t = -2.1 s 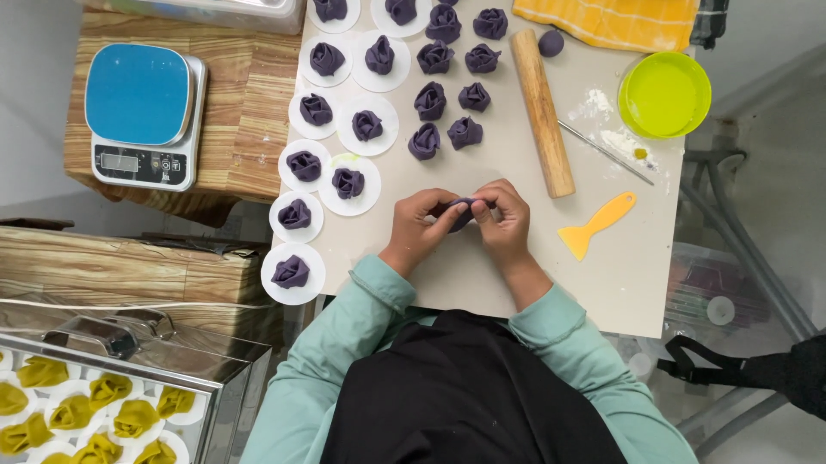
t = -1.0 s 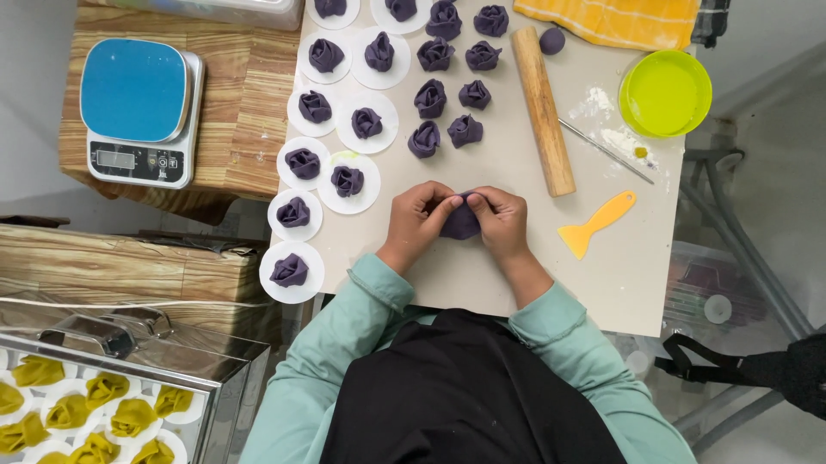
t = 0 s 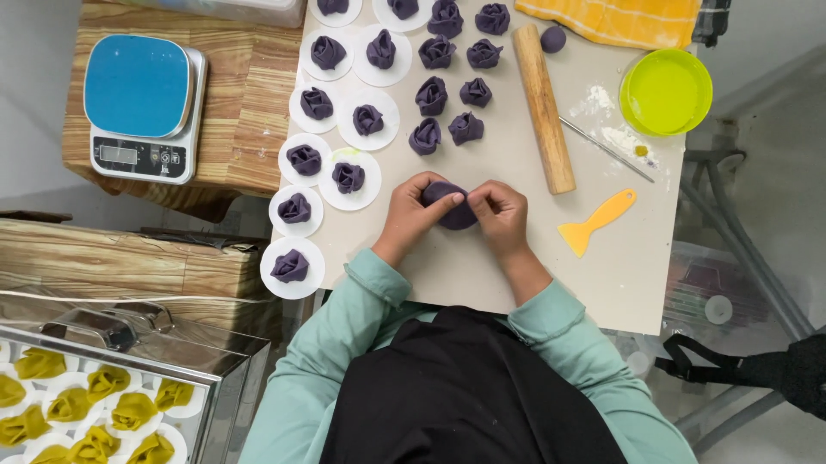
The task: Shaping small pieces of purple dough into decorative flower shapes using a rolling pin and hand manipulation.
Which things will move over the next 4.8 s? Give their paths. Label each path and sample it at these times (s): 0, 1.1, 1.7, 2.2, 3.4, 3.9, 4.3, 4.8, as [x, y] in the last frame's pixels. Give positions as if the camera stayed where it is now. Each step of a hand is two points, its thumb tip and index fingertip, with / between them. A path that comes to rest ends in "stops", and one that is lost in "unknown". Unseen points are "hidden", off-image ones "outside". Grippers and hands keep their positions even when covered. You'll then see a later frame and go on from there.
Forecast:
flattened purple dough piece: [450, 206] [457, 206] [465, 199] [464, 202] [461, 212] [464, 208] [462, 213] [454, 196]
left hand: [461, 194]/[453, 189] [462, 206]/[453, 209] [463, 208]/[452, 211] [461, 197]/[461, 199] [467, 214]/[464, 206] [464, 196]/[467, 203] [461, 191]/[469, 199] [456, 191]/[453, 184]
right hand: [471, 189]/[468, 202] [460, 203]/[462, 175] [480, 195]/[497, 150] [480, 198]/[476, 191] [479, 191]/[473, 171] [486, 190]/[469, 171] [471, 185]/[467, 189] [543, 194]/[522, 165]

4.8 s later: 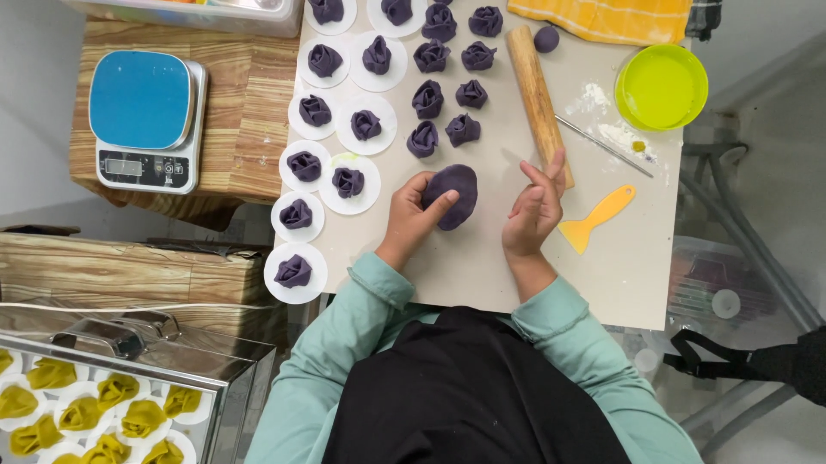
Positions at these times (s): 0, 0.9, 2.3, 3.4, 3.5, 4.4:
flattened purple dough piece: [452, 196] [462, 202] [461, 205] [465, 230] [457, 223] [457, 223]
wooden rolling pin: [538, 110] [538, 110] [538, 110] [536, 106] [517, 128] [457, 205]
left hand: [454, 192]/[451, 185] [457, 194]/[457, 196] [455, 204]/[453, 198] [485, 261]/[481, 204] [453, 243]/[434, 191] [437, 140]/[407, 96]
right hand: [539, 191]/[518, 163] [473, 189]/[479, 193] [472, 191]/[474, 200] [537, 158]/[564, 127] [526, 189]/[558, 145] [469, 166]/[494, 112]

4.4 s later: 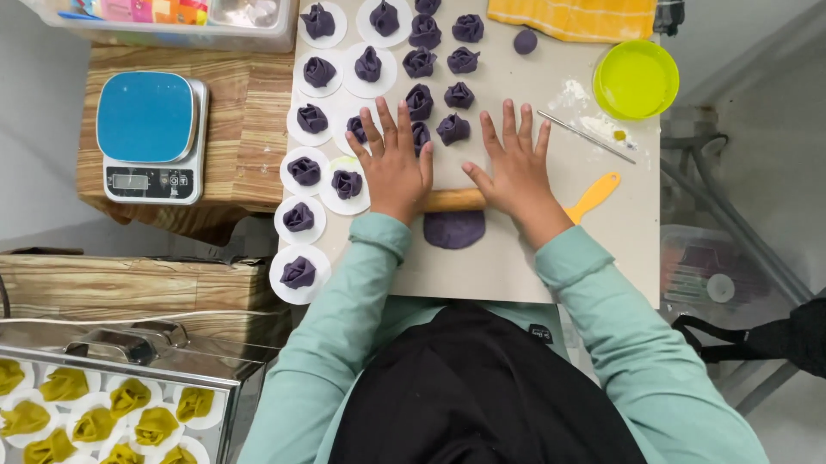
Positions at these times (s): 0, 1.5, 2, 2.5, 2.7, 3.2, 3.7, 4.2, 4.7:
wooden rolling pin: [454, 201] [460, 226] [457, 205] [459, 219] [461, 237] [465, 236] [479, 224] [570, 157] [558, 153]
left hand: [431, 142]/[402, 102] [449, 219]/[411, 173] [453, 189]/[413, 134] [456, 222]/[420, 172] [454, 252]/[431, 207] [448, 253]/[432, 218] [434, 245]/[415, 216] [464, 215]/[471, 184] [477, 208]/[469, 203]
right hand: [463, 164]/[483, 113] [472, 222]/[497, 175] [472, 173]/[499, 128] [473, 206]/[490, 166] [479, 252]/[483, 220] [481, 248]/[487, 217] [504, 237]/[507, 214] [554, 211]/[556, 194] [551, 205]/[555, 189]

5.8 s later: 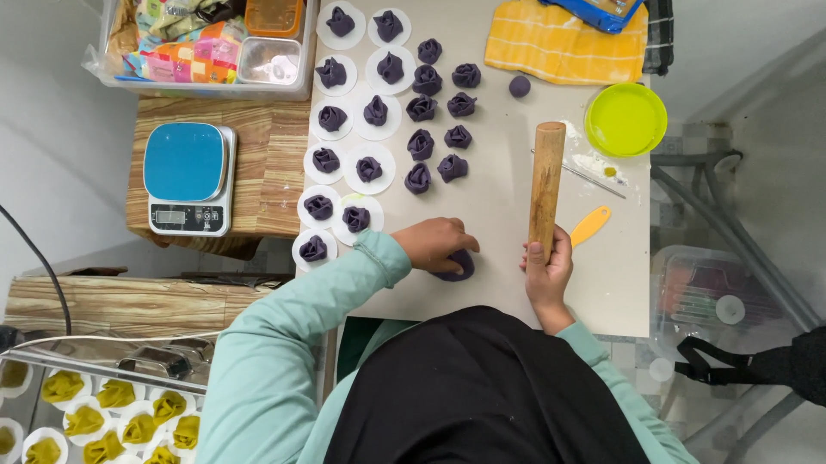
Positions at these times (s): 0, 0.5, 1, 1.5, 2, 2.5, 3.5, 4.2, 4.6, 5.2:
flattened purple dough piece: [453, 264] [447, 268] [455, 268] [465, 260] [478, 258] [461, 243] stops
wooden rolling pin: [546, 197] [547, 196] [548, 194] [549, 194] [538, 197] [506, 208] [474, 261] [472, 242] [475, 253] [470, 230]
left hand: [459, 268]/[468, 252] [447, 264]/[451, 262] [453, 253]/[465, 241] [449, 236]/[442, 216] [472, 244]/[474, 243] [410, 236]/[402, 220] [434, 249]/[417, 216] [441, 221]/[416, 186] [444, 244]/[416, 208] [445, 202]/[416, 164]
right hand: [539, 242]/[543, 227] [541, 241]/[545, 227] [541, 240]/[545, 226] [540, 245]/[542, 229] [535, 247]/[538, 233] [508, 254]/[526, 229] [483, 295]/[507, 251] [486, 243]/[509, 205] [490, 265]/[509, 227] [491, 213]/[503, 182]

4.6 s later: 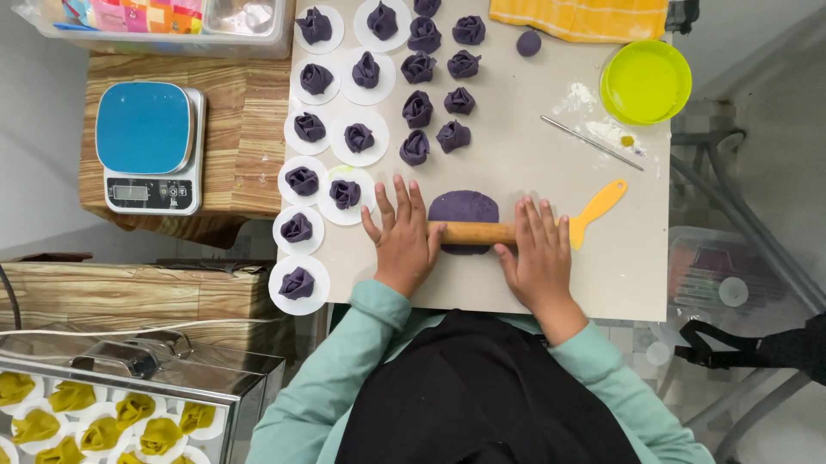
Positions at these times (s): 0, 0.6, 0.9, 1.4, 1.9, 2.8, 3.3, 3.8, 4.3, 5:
wooden rolling pin: [480, 233] [475, 208] [476, 235] [474, 209] [474, 223] [474, 206] [479, 233] [489, 242] [523, 156] [519, 122]
left hand: [445, 223]/[414, 183] [447, 176]/[413, 132] [449, 235]/[416, 192] [451, 180]/[414, 135] [451, 210]/[415, 167] [455, 180]/[417, 132] [454, 242]/[431, 197] [452, 257]/[423, 206] [470, 255]/[456, 206] [469, 252]/[448, 201]
right hand: [497, 246]/[518, 205] [498, 188]/[511, 154] [495, 244]/[512, 205] [496, 187]/[512, 149] [494, 214]/[510, 176] [489, 180]/[510, 143] [489, 240]/[510, 196] [514, 259]/[515, 232] [527, 200]/[543, 163] [464, 203]/[461, 178]

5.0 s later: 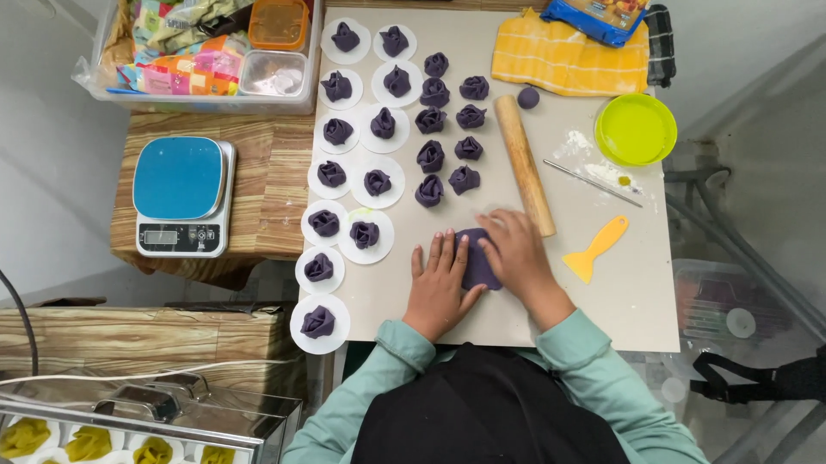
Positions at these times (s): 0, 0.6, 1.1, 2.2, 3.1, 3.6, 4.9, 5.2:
flattened purple dough piece: [474, 259] [474, 259] [474, 259] [481, 272] [488, 274] [484, 279] [479, 275] [478, 273]
left hand: [487, 286]/[465, 238] [481, 281]/[460, 235] [475, 277]/[457, 234] [476, 264]/[477, 248] [461, 253]/[495, 247] [472, 260]/[483, 248] [475, 249]/[475, 248] [472, 246]/[470, 247]
right hand: [480, 240]/[477, 216] [475, 245]/[479, 220] [478, 237]/[483, 228] [484, 259]/[483, 255] [474, 308]/[470, 293] [503, 266]/[507, 260] [479, 248]/[484, 245] [478, 247]/[483, 245]

